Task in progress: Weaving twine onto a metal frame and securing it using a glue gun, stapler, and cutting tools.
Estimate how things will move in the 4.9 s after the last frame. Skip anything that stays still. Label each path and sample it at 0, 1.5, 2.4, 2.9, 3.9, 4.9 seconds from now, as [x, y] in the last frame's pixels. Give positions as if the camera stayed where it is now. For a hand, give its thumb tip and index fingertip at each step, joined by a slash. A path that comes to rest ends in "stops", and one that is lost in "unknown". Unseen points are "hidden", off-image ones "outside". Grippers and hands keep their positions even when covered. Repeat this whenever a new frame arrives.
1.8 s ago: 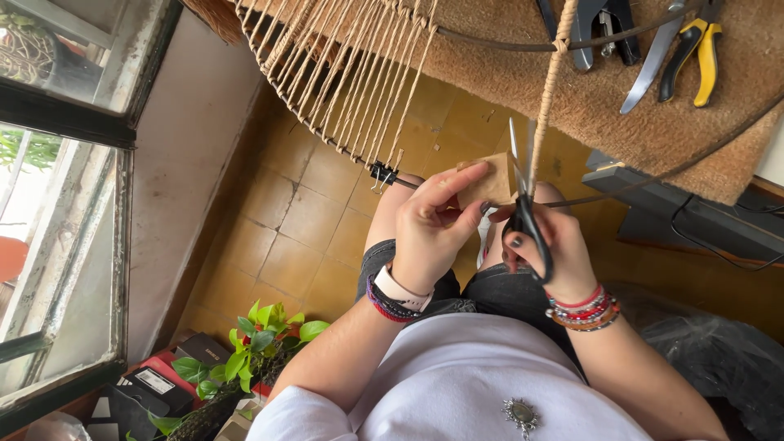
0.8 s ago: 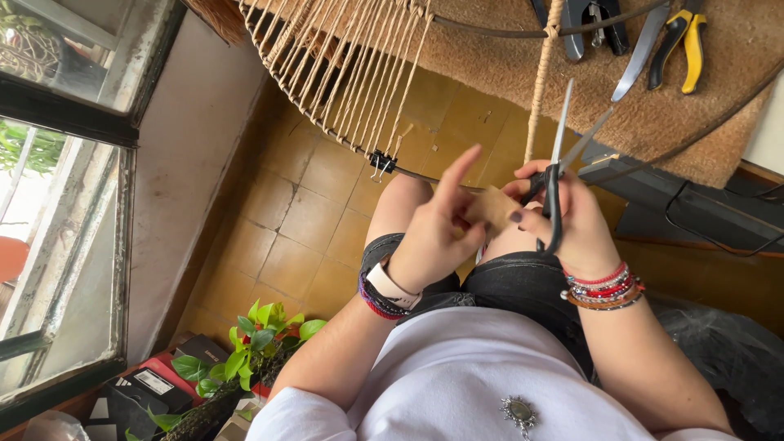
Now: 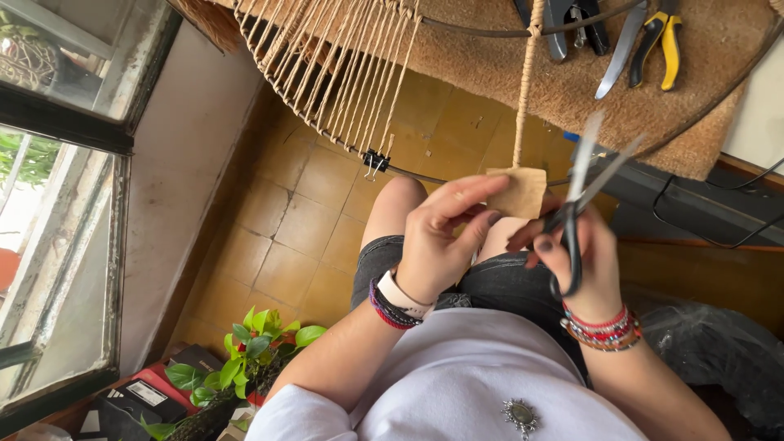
black-handled scissors: [571, 208] [537, 226] [561, 270] [558, 267] [563, 270] [564, 259]
brown paper piece: [519, 192] [518, 200] [530, 239] [532, 237] [512, 212] [532, 245]
left hand: [499, 214]/[498, 177] [508, 220]/[508, 183] [463, 258]/[526, 221] [466, 256]/[527, 222] [470, 241]/[510, 201] [504, 256]/[528, 230]
right hand: [532, 238]/[537, 210] [504, 252]/[506, 246] [585, 327]/[552, 291] [579, 323]/[561, 287] [578, 323]/[570, 293] [588, 313]/[593, 284]

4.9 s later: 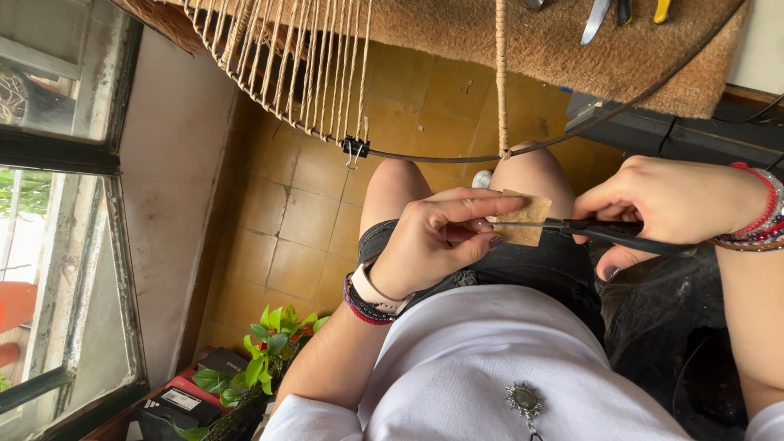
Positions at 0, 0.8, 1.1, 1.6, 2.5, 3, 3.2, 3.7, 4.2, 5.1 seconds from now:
black-handled scissors: [564, 225] [564, 223] [565, 220] [659, 156] [720, 153] [664, 195] [660, 196] [658, 198] [655, 196] [693, 187]
brown paper piece: [523, 218] [524, 218] [524, 214] [584, 114] [681, 64] [629, 157] [623, 165] [621, 170] [621, 173] [671, 115]
small brown paper strip: hidden hidden hidden [586, 88] outside stops
left hand: [495, 233]/[517, 203] [494, 232]/[516, 201] [493, 229]/[517, 192] [554, 123]/[586, 76] [665, 66]/outside [608, 163]/[613, 67] [603, 168]/[608, 74] [601, 174]/[608, 77] [602, 172]/[611, 78] [642, 108]/[654, 42]
right hand: [594, 279]/[596, 247] [589, 273]/[595, 243] [588, 267]/[588, 241] [643, 200]/[649, 189] [707, 210]/[692, 186] [662, 262]/[653, 219] [661, 263]/[652, 220] [657, 262]/[652, 221] [645, 249]/[656, 229] [669, 229]/[656, 215]

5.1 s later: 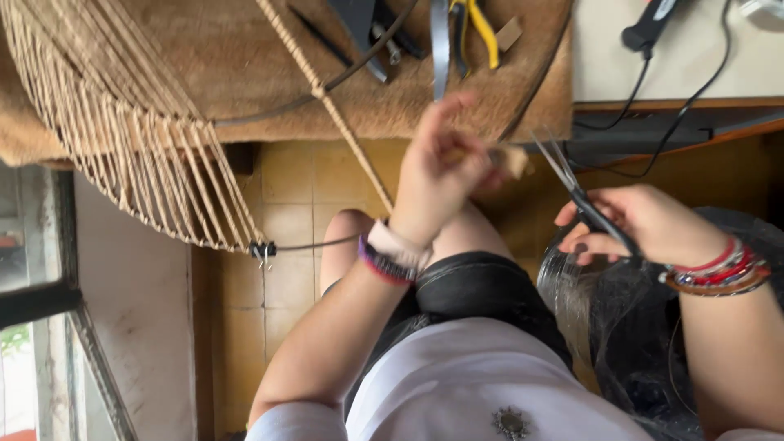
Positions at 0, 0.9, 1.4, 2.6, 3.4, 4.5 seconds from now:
black-handled scissors: [581, 200] [538, 46] stops
long strand of tan twine: hidden hidden outside [606, 214] [383, 234] [321, 277]
left hand: [487, 159]/[474, 102] [593, 118]/[613, 89] [761, 314]/[776, 314] [630, 268]/[643, 265] [282, 301]/[285, 290] [256, 293]/[261, 305]
right hand: [574, 243]/[562, 229] [550, 119]/[567, 87] [701, 333]/[737, 338] [677, 284]/[660, 272] [514, 209]/[512, 224] [387, 268]/[390, 265]

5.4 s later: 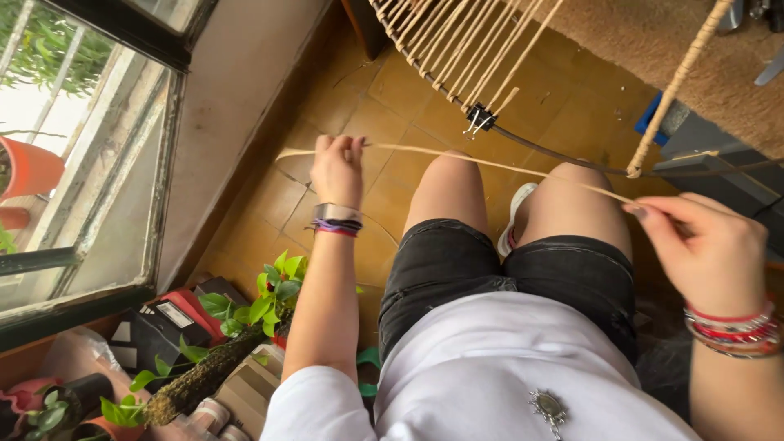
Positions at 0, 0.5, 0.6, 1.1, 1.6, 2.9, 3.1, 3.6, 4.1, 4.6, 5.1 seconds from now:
long strand of tan twine: [490, 164] [508, 195] [517, 208] [516, 188] [534, 191] [519, 205] [543, 183] [558, 174] [579, 121] [585, 154] [592, 192]
left hand: [360, 138]/[359, 149] [390, 149]/[375, 159] [444, 175]/[448, 164] [480, 190]/[493, 157] [509, 214]/[482, 208] [578, 215]/[577, 250] [425, 167]/[430, 154] [427, 144]/[446, 145] [438, 142]/[458, 138] [435, 136]/[459, 156] [505, 164]/[516, 167]
right hand: [645, 203]/[635, 203] [644, 218]/[639, 218] [615, 224]/[610, 223] [619, 225]/[612, 225] [613, 231]/[611, 231] [584, 233]/[583, 244] [688, 236]/[670, 231] [694, 227]/[680, 225] [706, 217]/[692, 215] [706, 230]/[697, 223] [706, 233]/[694, 232]

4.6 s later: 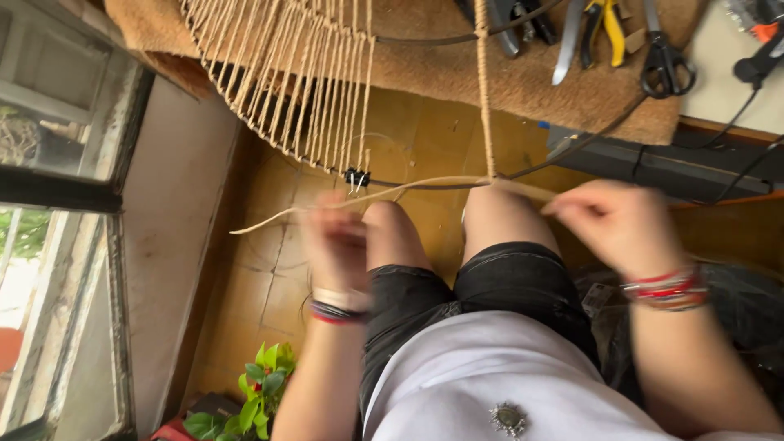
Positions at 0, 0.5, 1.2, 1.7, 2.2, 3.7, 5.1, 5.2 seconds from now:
black-handled scissors: [658, 49] [658, 49] [658, 49] [658, 49] [658, 49] outside [744, 299] [745, 301]
long strand of tan twine: [441, 181] [460, 209] [423, 242] [434, 248] [561, 226] [684, 239] [725, 272] [723, 273]
left hand: [320, 206]/[346, 216] [383, 210]/[395, 209] [535, 267]/[525, 216] [525, 264]/[515, 227] [546, 244]/[534, 220] [665, 239]/[669, 248] [718, 272]/[715, 281] [717, 274]/[715, 282]
right hand: [557, 209]/[548, 206] [559, 212]/[552, 213] [522, 238]/[515, 237] [555, 239]/[555, 243] [585, 223]/[586, 227] [725, 233]/[758, 234] [692, 332]/[684, 308] [690, 331]/[684, 308]

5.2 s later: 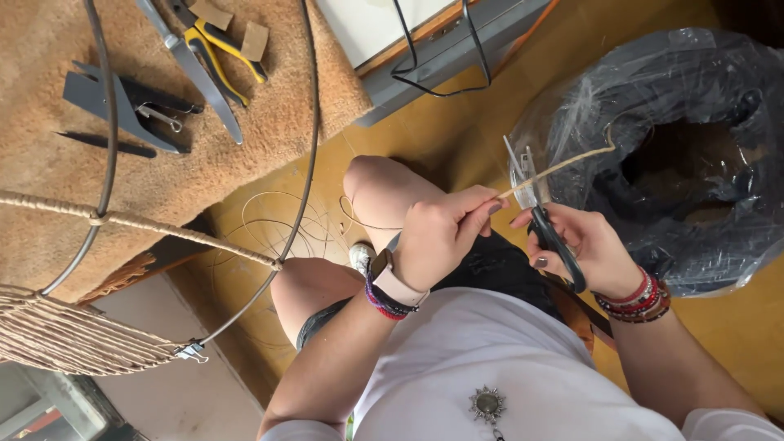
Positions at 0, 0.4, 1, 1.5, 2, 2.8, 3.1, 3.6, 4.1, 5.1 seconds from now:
black-handled scissors: [537, 211] [529, 208] [518, 162] [224, 99] [140, 107] stops
long strand of tan twine: [505, 195] [514, 199] [469, 173] [294, 262] [179, 240] [170, 370] [186, 391] [183, 370] [195, 344] [208, 326]
yellow and black pliers: [206, 39] [206, 39] [206, 39] [206, 39] [206, 39] outside [236, 84] [284, 255] [278, 266] [279, 256]
left hand: [498, 202]/[506, 207] [506, 200]/[508, 216] [453, 192]/[481, 180] [299, 276]/[318, 266] [182, 255]/[212, 246] [175, 385]/[186, 353] [191, 405]/[206, 374] [187, 388]/[202, 370] [196, 359]/[220, 361] [213, 341]/[213, 326]
right hand: [525, 260]/[519, 227] [513, 255]/[517, 232] [516, 208]/[520, 151] [291, 113]/[271, 82] [234, 84]/[205, 40] [246, 54]/outside [281, 134]/[287, 100] [319, 241]/[263, 250] [306, 256]/[251, 257] [303, 245]/[257, 246]

